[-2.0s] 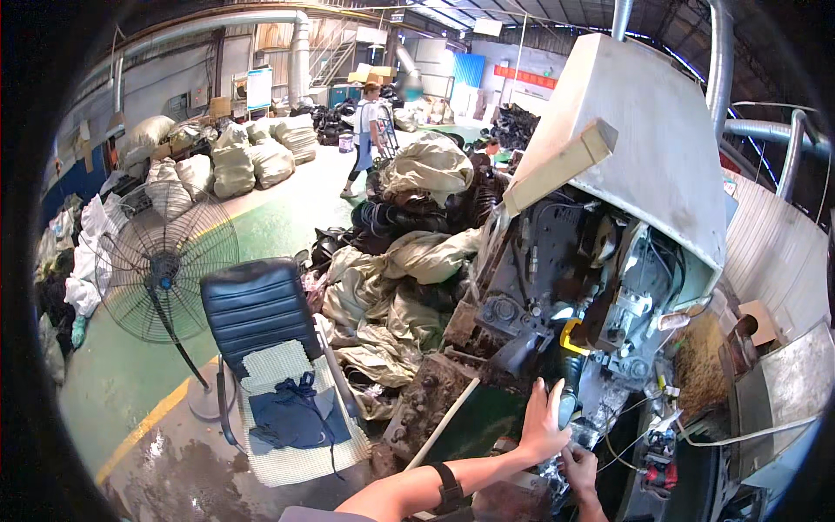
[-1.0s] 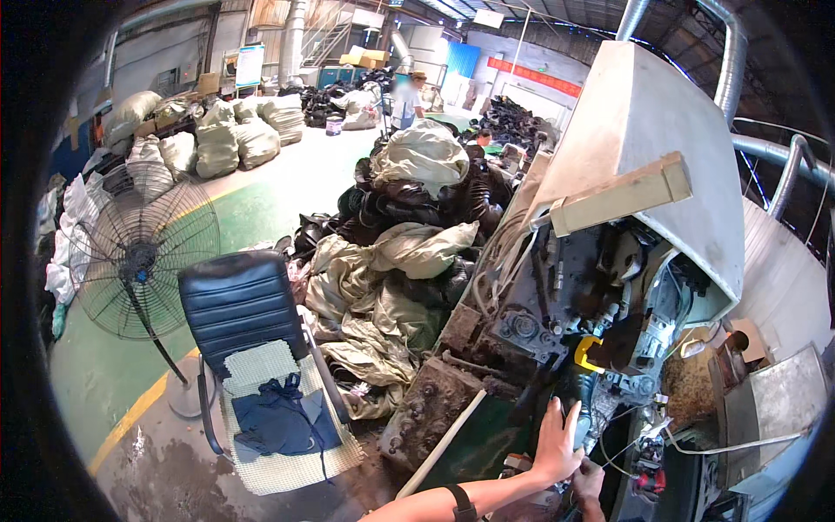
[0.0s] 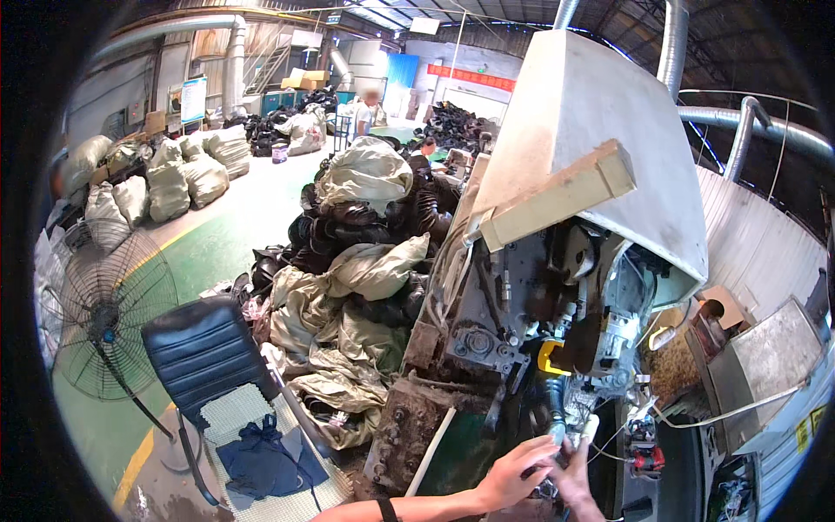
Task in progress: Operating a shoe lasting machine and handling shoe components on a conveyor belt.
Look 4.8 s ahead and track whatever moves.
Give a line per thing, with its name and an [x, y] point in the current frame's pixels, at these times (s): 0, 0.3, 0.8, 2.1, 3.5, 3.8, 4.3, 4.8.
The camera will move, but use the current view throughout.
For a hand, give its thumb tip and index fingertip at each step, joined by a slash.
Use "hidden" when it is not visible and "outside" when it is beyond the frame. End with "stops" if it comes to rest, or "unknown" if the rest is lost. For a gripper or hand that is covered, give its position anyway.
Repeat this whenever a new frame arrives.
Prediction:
black leather shoe on a last: [551, 407] [545, 415] [539, 417] outside hidden hidden hidden hidden
left hand: [548, 471]/[557, 448] [504, 448]/[507, 432] [503, 451]/[506, 435] outside outside outside outside outside
right hand: [545, 459]/[582, 432] [519, 460]/[572, 437] [521, 453]/[571, 430] unknown

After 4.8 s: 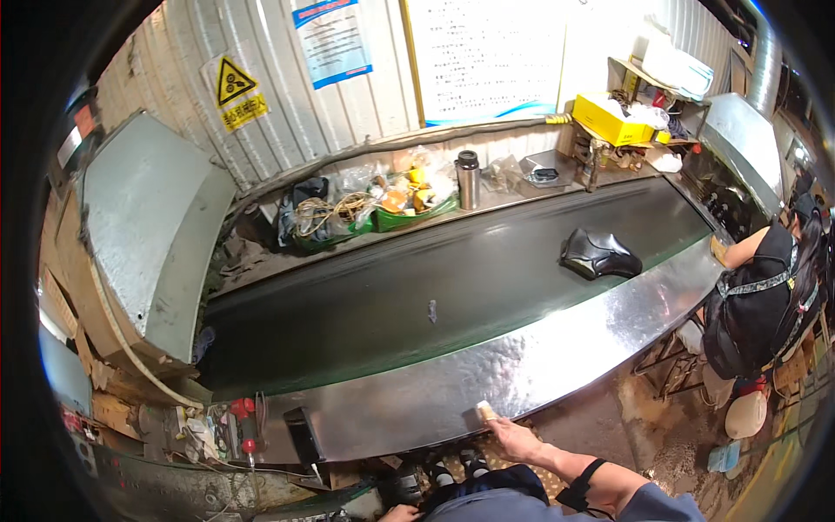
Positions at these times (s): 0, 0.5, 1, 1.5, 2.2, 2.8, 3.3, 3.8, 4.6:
left hand: [420, 513]/[417, 514] outside/[397, 519] outside outside outside outside outside outside outside
right hand: [490, 444]/[486, 421] [509, 428]/[506, 403] [548, 406]/[544, 378] [553, 400]/[533, 372] [553, 400]/[538, 371] [556, 391]/[542, 368] [551, 393]/[534, 369] [558, 389]/[543, 368] [552, 402]/[536, 379]

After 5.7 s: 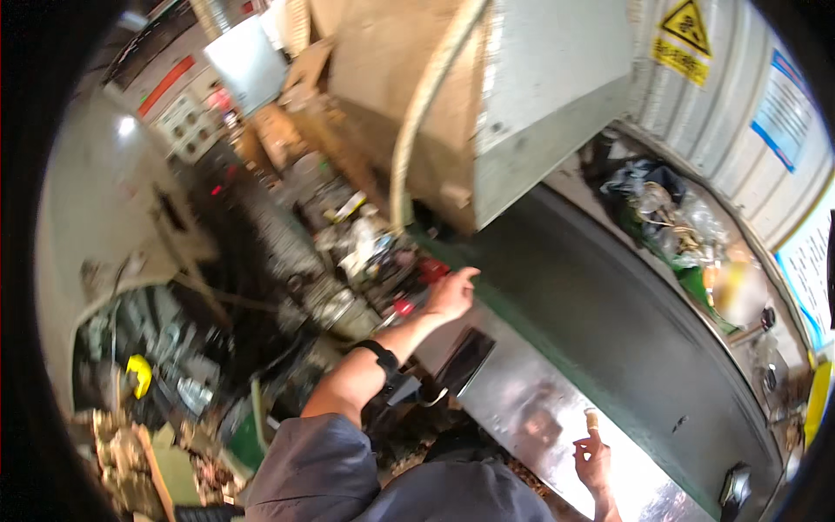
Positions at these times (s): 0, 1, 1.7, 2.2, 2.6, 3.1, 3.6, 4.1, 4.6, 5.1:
black leather shoe upper: hidden [579, 313] [635, 414] [628, 476] [556, 452] [554, 468] [533, 464] [395, 465] [247, 429] [212, 418]
green plastic shoe last: hidden hidden [571, 315] [571, 434] [561, 459] [548, 488] [534, 514] outside [298, 516] [196, 476]
left hand: [477, 291]/[484, 270] [491, 214]/[483, 193] [512, 346]/[536, 321] [547, 505]/[557, 497] [567, 388]/[559, 386] [565, 408]/[547, 392] [542, 401]/[528, 391] [355, 423]/[340, 393] [190, 432]/[194, 418] [198, 432]/[209, 431]
right hand: [583, 448]/[587, 435] [603, 354]/[618, 377] [639, 454]/[651, 447] [625, 514]/[633, 501] [524, 517]/[558, 509] [526, 521]/[573, 497] [518, 521]/[555, 485] [423, 486]/[424, 448] [292, 446]/[296, 413] [234, 414]/[234, 401]

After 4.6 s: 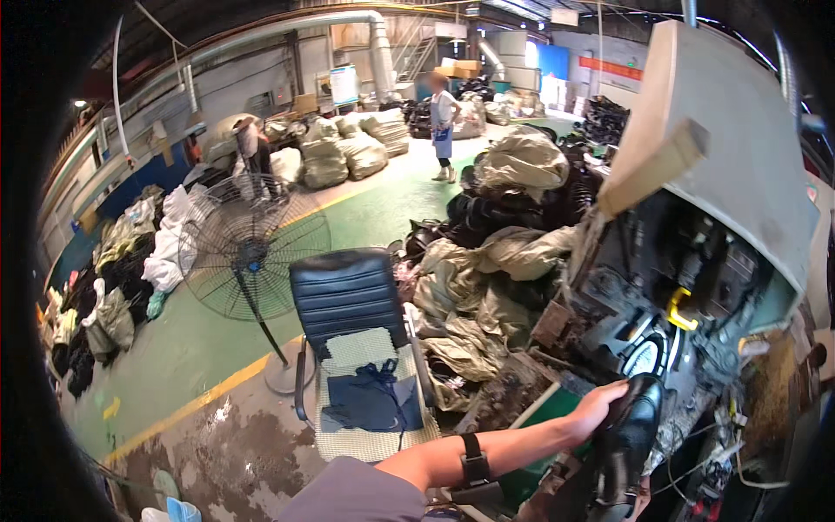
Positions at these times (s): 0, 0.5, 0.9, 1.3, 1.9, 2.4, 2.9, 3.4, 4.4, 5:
black leather shoe upper: [626, 433] [628, 384] [631, 376] [625, 382] [619, 389] [625, 385] [625, 385] [631, 380] [638, 382] [636, 385]
green plastic shoe last: outside [634, 432] [634, 419] [621, 429] [610, 430] [615, 429] [615, 429] [615, 429] [613, 427] [615, 442]
left hand: [626, 379]/[639, 379] [597, 367]/[604, 383] [604, 370]/[612, 382] [598, 375]/[603, 385] [591, 375]/[596, 384] [515, 370]/[514, 357] [524, 374]/[524, 363] [600, 401]/[605, 396] [605, 415]/[609, 387] [608, 426]/[613, 407]
right hand: [632, 486]/[645, 471] [635, 414]/[637, 405] [636, 405]/[642, 398] [629, 408]/[635, 401] [634, 401]/[634, 402] [659, 449]/[661, 453] [655, 468]/[659, 469] [640, 477]/[644, 473] [630, 396]/[671, 377] [618, 409]/[652, 398]

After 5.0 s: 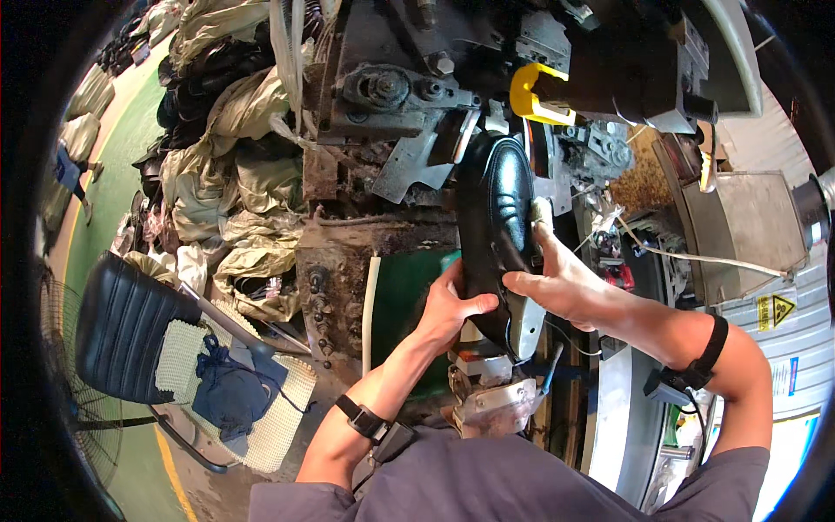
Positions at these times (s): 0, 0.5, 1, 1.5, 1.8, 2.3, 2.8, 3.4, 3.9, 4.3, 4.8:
black leather shoe upper: [498, 219] [499, 222] [500, 220] [501, 218] [499, 220] [504, 236] [504, 236] [510, 247] [503, 242] [503, 244] [514, 252]
green plastic shoe last: [524, 324] [526, 331] [528, 307] [528, 306] [530, 314] [530, 314] [530, 314] [523, 315] stops
left hand: [499, 301]/[478, 255] [489, 297]/[490, 278] [480, 290]/[481, 282] [492, 298]/[488, 289] [475, 267]/[465, 264] [454, 308]/[448, 310] [498, 234]/[501, 236] [520, 252]/[511, 260] [464, 282]/[463, 252] [473, 281]/[471, 270] [478, 277]/[474, 274]
right hand: [504, 280]/[532, 231] [508, 278]/[537, 227] [507, 307]/[538, 252] [490, 331]/[536, 271] [528, 327]/[556, 280] [526, 309]/[530, 306] [527, 313]/[529, 310] [526, 314]/[529, 310] [528, 312]/[528, 306] [534, 308]/[533, 299] [537, 305]/[535, 295]

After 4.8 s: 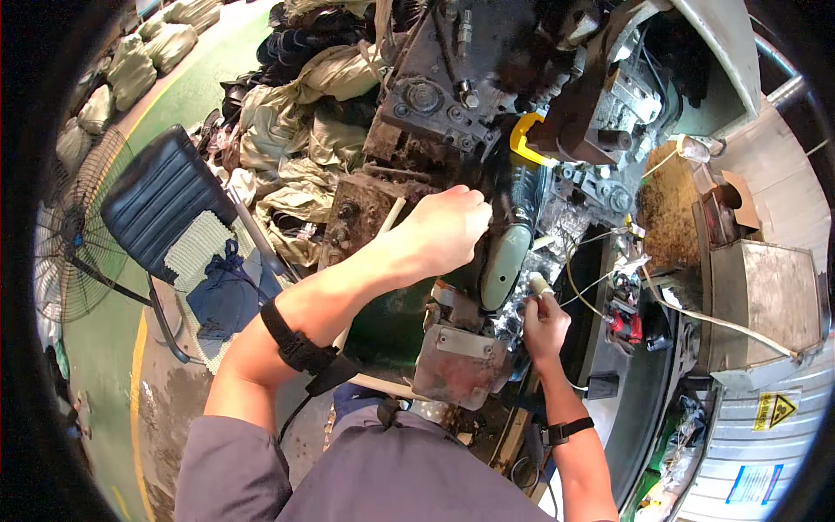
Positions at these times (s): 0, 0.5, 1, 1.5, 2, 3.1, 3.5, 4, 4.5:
black leather shoe upper: [511, 209] [510, 200] [515, 203] [503, 292] [596, 403] outside stops
green plastic shoe last: [505, 265] [505, 265] [503, 257] [586, 359] [640, 451] outside stops
black leather shoe upper: [656, 334] [656, 334] [656, 334] [656, 334] [656, 334] [656, 334] [656, 334] [620, 404] [609, 438]
left hand: [476, 229]/[473, 225] [478, 231]/[476, 222] [454, 216]/[452, 219] [494, 161]/[504, 145] [583, 268]/[587, 262] [546, 432]/[561, 422] [630, 418]/[641, 412] [652, 387]/[650, 387] [644, 324]/[651, 307]
right hand: [532, 300]/[533, 291] [535, 296]/[540, 288] [459, 271]/[528, 252] [517, 392]/[573, 320] [578, 453]/[610, 421] outside/[539, 518] [575, 488]/[574, 483] [614, 458]/[601, 470] [603, 464]/[593, 473]

